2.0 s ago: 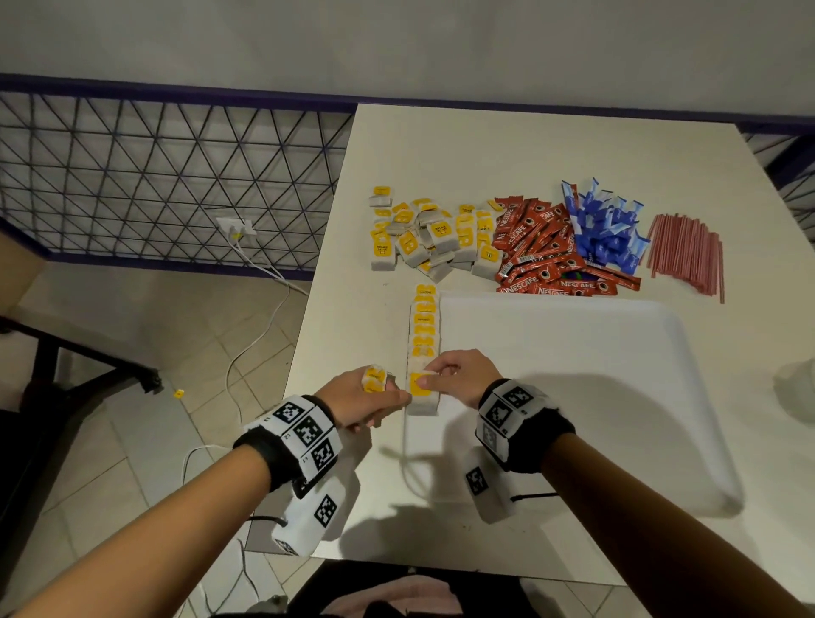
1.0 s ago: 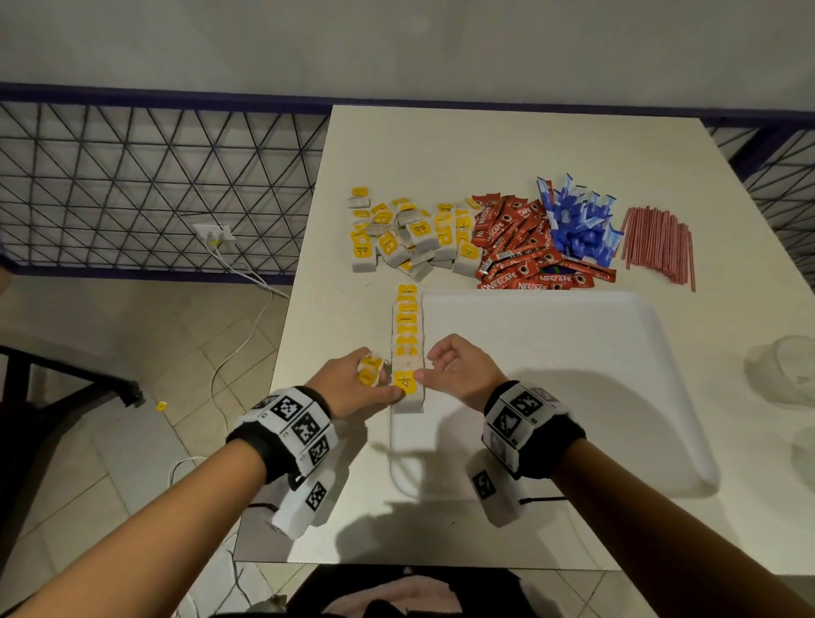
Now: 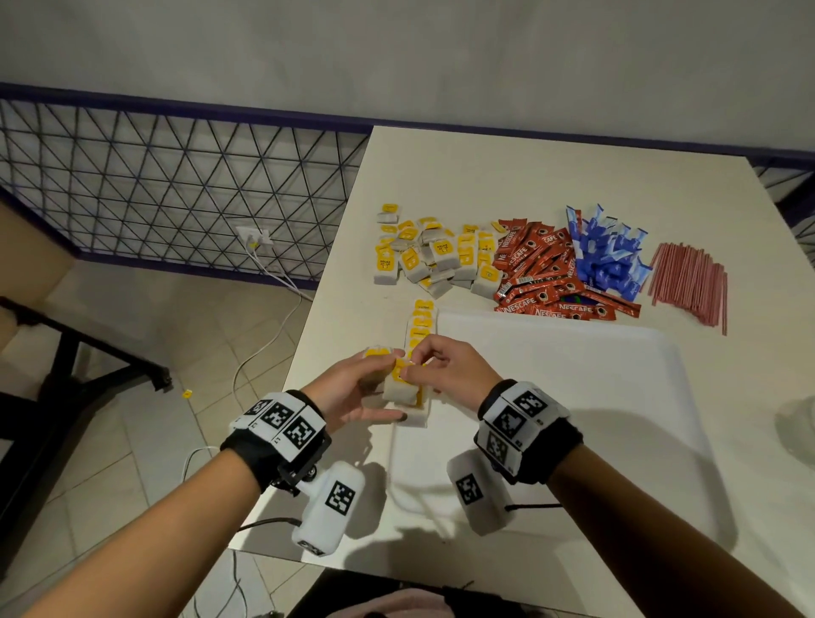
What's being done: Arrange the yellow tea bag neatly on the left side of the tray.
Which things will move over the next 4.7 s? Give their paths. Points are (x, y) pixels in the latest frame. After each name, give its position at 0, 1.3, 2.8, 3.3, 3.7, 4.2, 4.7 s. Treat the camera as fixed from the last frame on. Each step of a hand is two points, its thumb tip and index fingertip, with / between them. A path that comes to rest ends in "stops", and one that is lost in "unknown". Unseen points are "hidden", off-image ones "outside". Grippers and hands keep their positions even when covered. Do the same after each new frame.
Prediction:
yellow-tagged tea bag: (402, 381) (423, 439) (410, 419) stops
yellow-tagged tea bag: (377, 356) (363, 412) (380, 393) (377, 395) (379, 385) (377, 377) (371, 380)
left hand: (397, 361)/(408, 357) (386, 430)/(391, 421) (405, 404)/(396, 397) (400, 404)/(390, 401) (401, 389)/(390, 401) (400, 383)/(393, 395) (383, 379)/(374, 381)
right hand: (400, 372)/(416, 369) (419, 431)/(434, 429) (415, 434)/(430, 424) (430, 419)/(422, 427) (427, 417)/(422, 420) (431, 415)/(435, 418) (405, 437)/(421, 424)

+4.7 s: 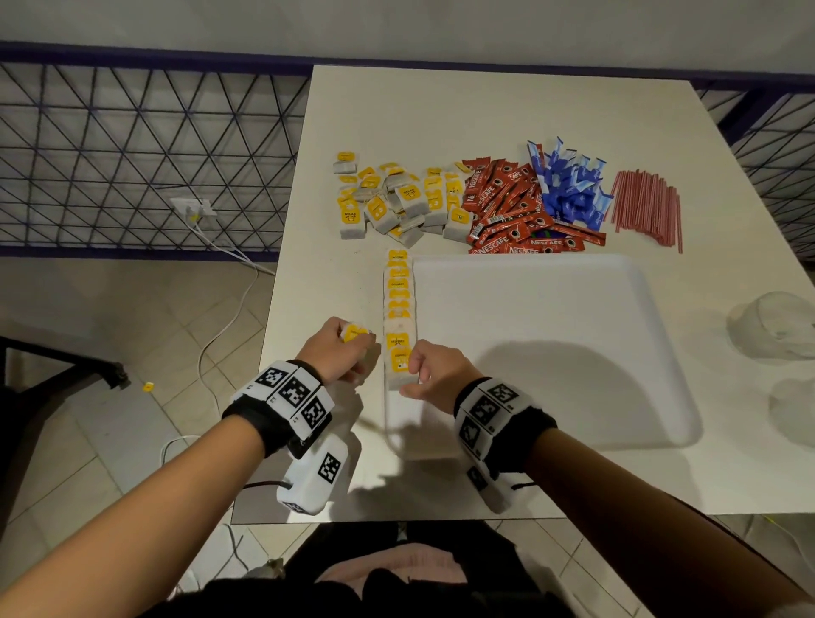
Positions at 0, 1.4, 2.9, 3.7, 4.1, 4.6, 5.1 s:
yellow-tagged tea bag: (355, 336) (404, 393) (402, 383) (401, 375) stops
left hand: (367, 335)/(358, 338) (401, 397)/(398, 398) (398, 384)/(383, 384) (332, 243)/(320, 239) (351, 221)/(325, 214) (360, 218)/(338, 215) (318, 229)/(326, 226)
right hand: (397, 388)/(413, 373) (409, 389)/(412, 387) (414, 381)/(416, 374) (415, 220)/(425, 211) (386, 205)/(398, 188) (375, 207)/(391, 192) (380, 202)/(387, 200)

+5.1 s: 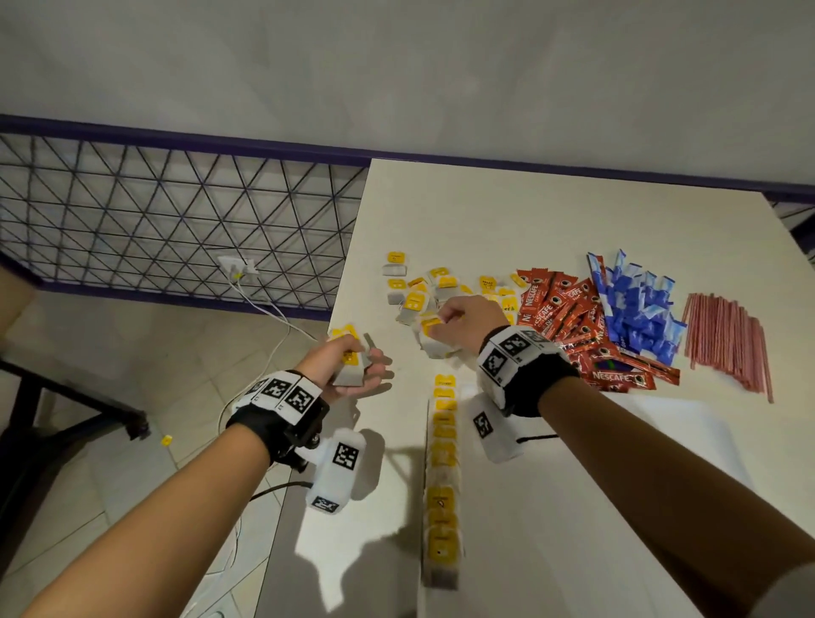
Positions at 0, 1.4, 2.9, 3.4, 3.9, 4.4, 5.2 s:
yellow-tagged tea bag: (434, 334) (458, 516) (450, 606) (446, 608) (448, 616) outside outside
yellow-tagged tea bag: (349, 363) (354, 504) (411, 604) (395, 572) (414, 571) (405, 578) (441, 555)
left hand: (363, 350)/(371, 351) (360, 478)/(378, 477) outside (425, 606)/(406, 595) (442, 605)/(412, 568) (441, 523)/(426, 564) (413, 504)/(419, 518)
right hand: (431, 326)/(439, 326) (451, 484)/(459, 493) (451, 570)/(459, 567) (450, 567)/(458, 569) (444, 560)/(459, 568) (421, 562)/(434, 531) (437, 523)/(453, 519)

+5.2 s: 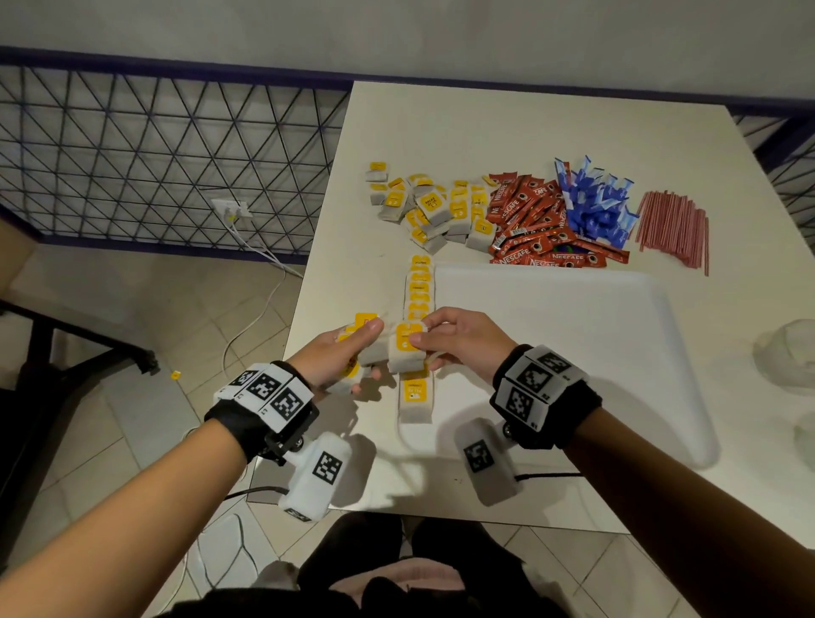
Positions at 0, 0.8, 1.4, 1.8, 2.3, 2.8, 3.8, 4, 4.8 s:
yellow-tagged tea bag: (407, 345) (420, 420) (416, 410) (417, 404) (417, 397) stops
yellow-tagged tea bag marked TEA: hidden hidden hidden hidden hidden (405, 360) (420, 400) (422, 420) (419, 415)
left hand: (387, 319)/(395, 344) (386, 390)/(384, 389) (405, 402)/(392, 403) (413, 421)/(397, 400) (411, 388)/(405, 385) (416, 375)/(403, 360) (413, 398)/(406, 402) (404, 403)/(398, 413) (422, 435)/(401, 407)
right hand: (408, 337)/(420, 331) (419, 418)/(431, 413) (418, 404)/(429, 405) (416, 398)/(429, 396) (410, 368)/(421, 358) (399, 344)/(408, 354) (417, 393)/(423, 385) (418, 416)/(423, 408) (415, 410)/(417, 400)

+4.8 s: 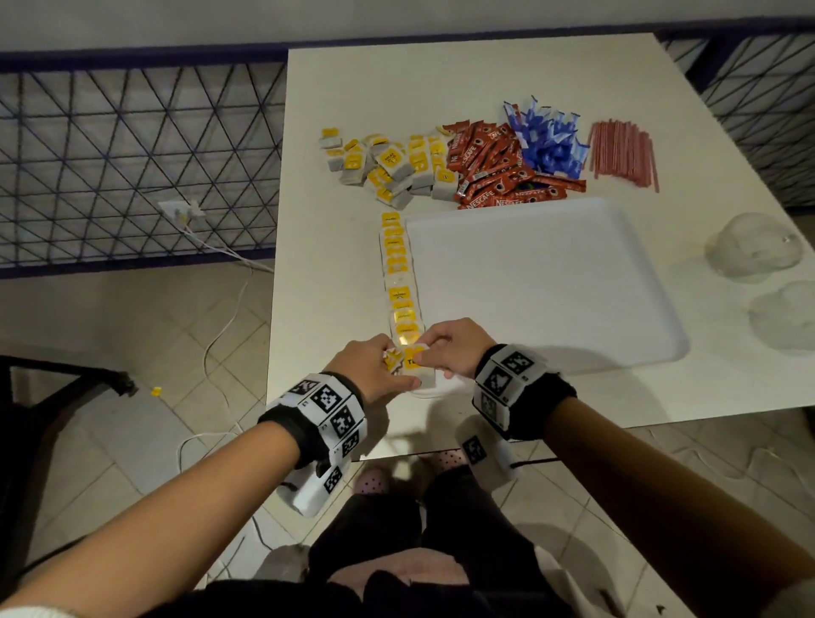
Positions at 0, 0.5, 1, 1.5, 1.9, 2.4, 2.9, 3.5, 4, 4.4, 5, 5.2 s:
yellow-tagged tea bag: hidden hidden (390, 266) (430, 218) (427, 231) (421, 227) (417, 223) (418, 221) stops
yellow-tagged tea bag: hidden hidden hidden (385, 242) (389, 248) (344, 254) (339, 247) (347, 239) (391, 222) (416, 234) (431, 225) (430, 230)
left hand: (421, 377)/(396, 357) (414, 366)/(388, 345) (417, 292)/(405, 273) (421, 230)/(414, 231) (417, 235)/(417, 244) (367, 235)/(367, 236) (343, 250)/(357, 237) (354, 240)/(368, 230) (381, 184)/(413, 201) (405, 184)/(430, 195) (421, 226)/(419, 226) (418, 233)/(414, 233)
right hand: (410, 356)/(411, 348) (411, 350)/(428, 334) (393, 262)/(403, 254) (427, 204)/(440, 200) (420, 229)/(426, 213) (415, 219)/(421, 213) (413, 217)/(423, 212) (411, 208)/(426, 209) (394, 215)/(410, 214) (412, 227)/(428, 220) (434, 208)/(444, 205) (430, 219)/(435, 212)

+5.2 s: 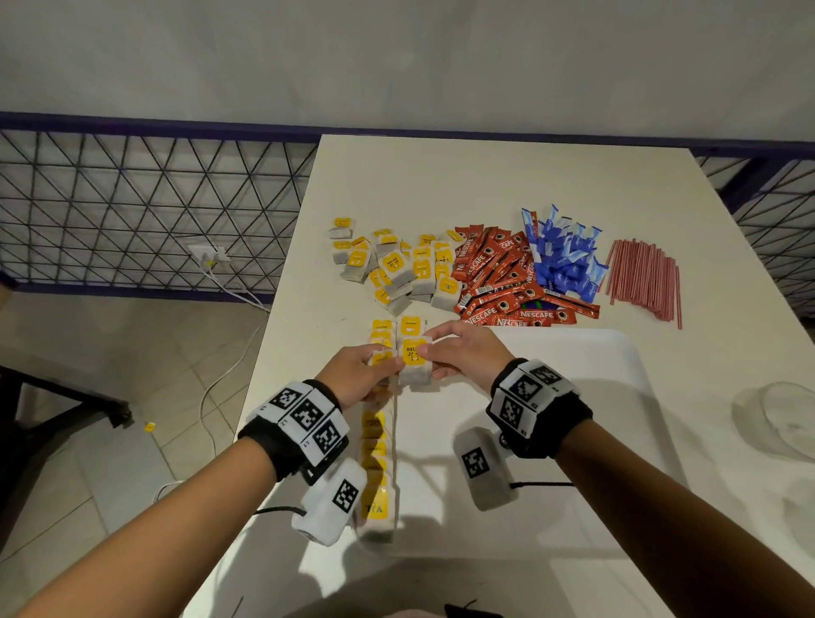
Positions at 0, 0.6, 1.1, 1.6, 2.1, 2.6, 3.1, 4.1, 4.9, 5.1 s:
yellow-tagged tea bag: (414, 358) (415, 358) (412, 339) stops
yellow-tagged tea bag: (381, 358) (367, 353) (388, 338) (395, 336) (387, 326) (415, 344) (412, 365) (412, 347) stops
left hand: (402, 357)/(399, 355) (387, 359)/(384, 357) (402, 345)/(398, 338) (418, 346)/(397, 330) (415, 343)/(399, 333) (412, 361)/(401, 367) (391, 368)/(395, 360) (416, 360)/(403, 320) (405, 261)/(376, 287) (400, 276)/(380, 283)
right hand: (415, 348)/(421, 342) (410, 348)/(414, 343) (404, 333)/(416, 329) (409, 322)/(425, 327) (386, 328)/(390, 318) (418, 337)/(420, 332) (409, 360)/(418, 357) (410, 332)/(422, 330) (413, 274)/(429, 264) (417, 268)/(436, 268)

